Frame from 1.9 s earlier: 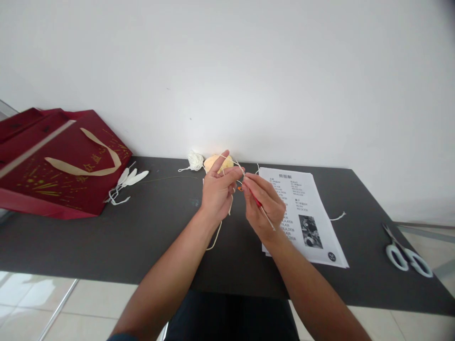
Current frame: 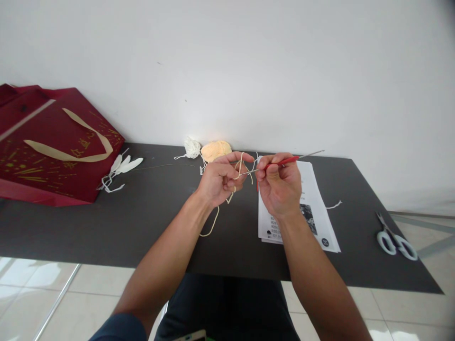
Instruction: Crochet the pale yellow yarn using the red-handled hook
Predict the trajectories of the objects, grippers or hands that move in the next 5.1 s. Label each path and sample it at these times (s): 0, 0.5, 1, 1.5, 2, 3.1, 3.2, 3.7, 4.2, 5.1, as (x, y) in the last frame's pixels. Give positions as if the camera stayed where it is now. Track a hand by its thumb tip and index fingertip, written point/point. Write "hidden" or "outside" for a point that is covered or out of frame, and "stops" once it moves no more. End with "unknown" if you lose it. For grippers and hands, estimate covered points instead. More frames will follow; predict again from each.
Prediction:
red-handled crochet hook: (279, 163) (269, 159) (266, 160) (267, 160) (266, 161) (282, 165) (283, 166) (285, 169) (282, 164) (280, 175)
pale yellow yarn strand with crochet stitches: (240, 173) (244, 164) (246, 164) (246, 163) (245, 164) (241, 163) stops
left hand: (241, 178)/(251, 161) (249, 166)/(244, 151) (249, 165)/(245, 144) (248, 164)/(238, 135) (247, 166)/(243, 144) (240, 166)/(238, 146) (240, 166)/(238, 146) (240, 165)/(236, 148) stops
right hand: (273, 162)/(274, 163) (267, 155)/(267, 158) (263, 155)/(262, 159) (263, 155)/(263, 159) (263, 156)/(262, 160) (271, 160)/(277, 162) (271, 161)/(277, 162) (269, 163)/(276, 165) (272, 159)/(277, 160) (263, 169)/(272, 168)

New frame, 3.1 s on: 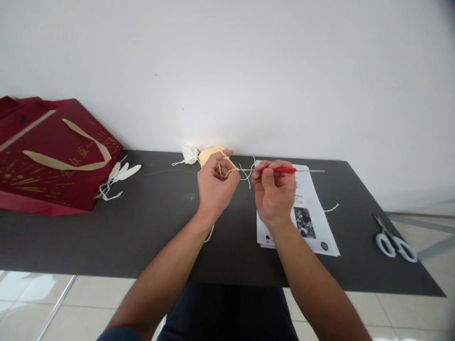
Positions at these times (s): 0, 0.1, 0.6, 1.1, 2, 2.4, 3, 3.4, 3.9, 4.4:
red-handled crochet hook: (277, 170) (278, 172) (280, 174) (277, 169) (276, 181) (273, 182) (278, 171) (269, 167) (265, 169) (262, 169)
left hand: (237, 172)/(234, 153) (237, 172)/(234, 153) (236, 171)/(232, 155) (239, 169)/(232, 156) (238, 170)/(230, 155) (237, 170)/(228, 155) (239, 173)/(237, 157) (243, 173)/(238, 157) (242, 169)/(238, 158) (245, 171)/(239, 161)
right hand: (266, 166)/(272, 168) (266, 167)/(272, 168) (264, 169)/(271, 171) (267, 165)/(273, 166) (259, 175)/(267, 174) (255, 178)/(263, 176) (265, 166)/(271, 168) (265, 161)/(266, 166) (262, 162)/(261, 167) (260, 163)/(259, 168)

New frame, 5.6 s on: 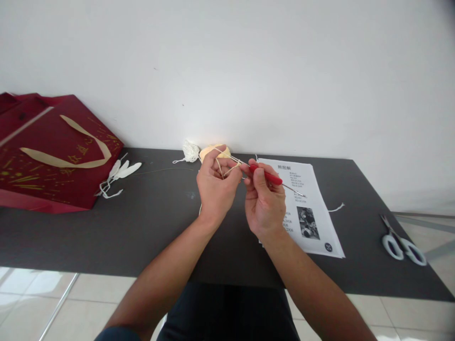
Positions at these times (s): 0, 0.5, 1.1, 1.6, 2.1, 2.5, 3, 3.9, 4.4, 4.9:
red-handled crochet hook: (264, 173) (270, 168) (286, 170) (278, 184) (261, 198) (259, 191) (270, 175) (287, 167) (290, 173) (283, 173)
pale yellow yarn strand with crochet stitches: (239, 165) (241, 168) (241, 170) (238, 169) (236, 167) (235, 163) (236, 162) (245, 179) (243, 184) (239, 186)
left hand: (242, 166)/(228, 148) (243, 170)/(231, 149) (240, 173)/(230, 148) (238, 170)/(227, 151) (236, 168)/(224, 152) (239, 163)/(224, 151) (241, 164)/(233, 148) (245, 182)/(250, 157) (240, 190)/(250, 172) (235, 191)/(245, 178)
right hand: (258, 167)/(259, 166) (265, 162)/(263, 164) (273, 166)/(277, 167) (260, 178)/(262, 177) (245, 187)/(246, 185) (242, 185)/(244, 180) (255, 172)/(261, 169) (274, 167)/(276, 167) (273, 174)/(276, 174) (270, 176)/(272, 177)

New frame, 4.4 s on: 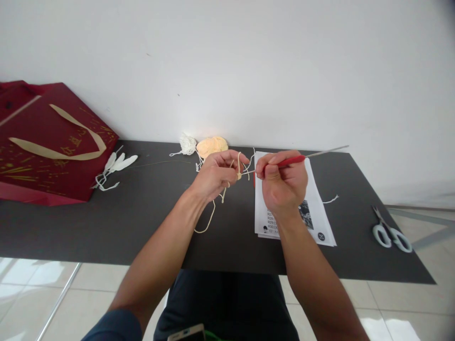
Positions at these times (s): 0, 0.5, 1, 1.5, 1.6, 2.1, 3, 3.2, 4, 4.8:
red-handled crochet hook: (286, 162) (279, 162) (271, 156) (267, 155) (267, 156) (265, 158) (261, 158) (261, 158) (259, 172) (267, 157)
pale yellow yarn strand with crochet stitches: (239, 174) (235, 177) (235, 167) (235, 161) (235, 160) (236, 155) stops
left hand: (236, 180)/(247, 163) (231, 182)/(242, 169) (236, 174)/(234, 161) (239, 164)/(237, 157) (238, 162)/(236, 156) (243, 155)/(232, 133) (241, 160)/(239, 153) (244, 159)/(238, 140) (239, 151)/(227, 131) (238, 155)/(233, 136)
right hand: (268, 163)/(272, 164) (265, 166)/(268, 167) (263, 152)/(264, 156) (262, 149)/(261, 152) (261, 149)/(260, 152) (259, 149)/(258, 154) (256, 150)/(255, 155) (257, 150)/(255, 155) (247, 167)/(246, 157) (257, 154)/(259, 153)

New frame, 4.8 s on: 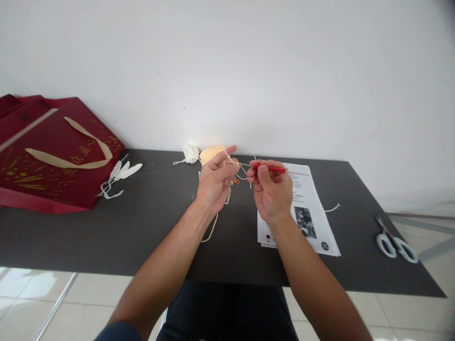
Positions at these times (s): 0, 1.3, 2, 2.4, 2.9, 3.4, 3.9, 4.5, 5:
red-handled crochet hook: (269, 168) (279, 169) (271, 166) (266, 168) (262, 172) (261, 172) (252, 170) (245, 173) (243, 165)
pale yellow yarn strand with crochet stitches: (238, 165) (237, 180) (238, 178) (242, 174) (245, 178) (245, 181) (240, 177) (239, 178) (236, 173)
left hand: (242, 166)/(236, 148) (238, 184)/(245, 172) (241, 181)/(240, 175) (247, 175)/(247, 167) (251, 184)/(252, 171) (253, 191)/(256, 179) (248, 183)/(247, 174) (247, 188)/(247, 177) (245, 182)/(242, 170)
right hand: (260, 165)/(262, 164) (270, 172)/(271, 170) (264, 165)/(264, 168) (261, 161)/(254, 166) (258, 164)/(258, 176) (261, 159)/(247, 176) (256, 166)/(255, 166) (253, 167)/(250, 168) (240, 180)/(238, 181)

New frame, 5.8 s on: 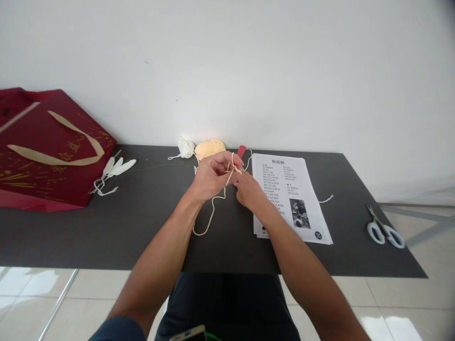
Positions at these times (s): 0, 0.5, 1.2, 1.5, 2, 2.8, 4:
red-handled crochet hook: (240, 156) (234, 152) (228, 150) (228, 150) (229, 148) (232, 149) (234, 149)
pale yellow yarn strand with crochet stitches: (235, 169) (233, 165) (229, 161) (229, 160) (231, 162) (235, 165) (236, 166)
left hand: (246, 177)/(241, 166) (242, 170)/(237, 162) (237, 164)/(233, 157) (238, 164)/(233, 157) (242, 167)/(236, 160) (245, 170)/(239, 162) (241, 172)/(240, 166)
right hand: (238, 185)/(231, 177) (242, 162)/(241, 163) (237, 169)/(230, 160) (238, 167)/(231, 161) (242, 163)/(237, 162) (237, 169)/(240, 168) (238, 168)/(242, 169)

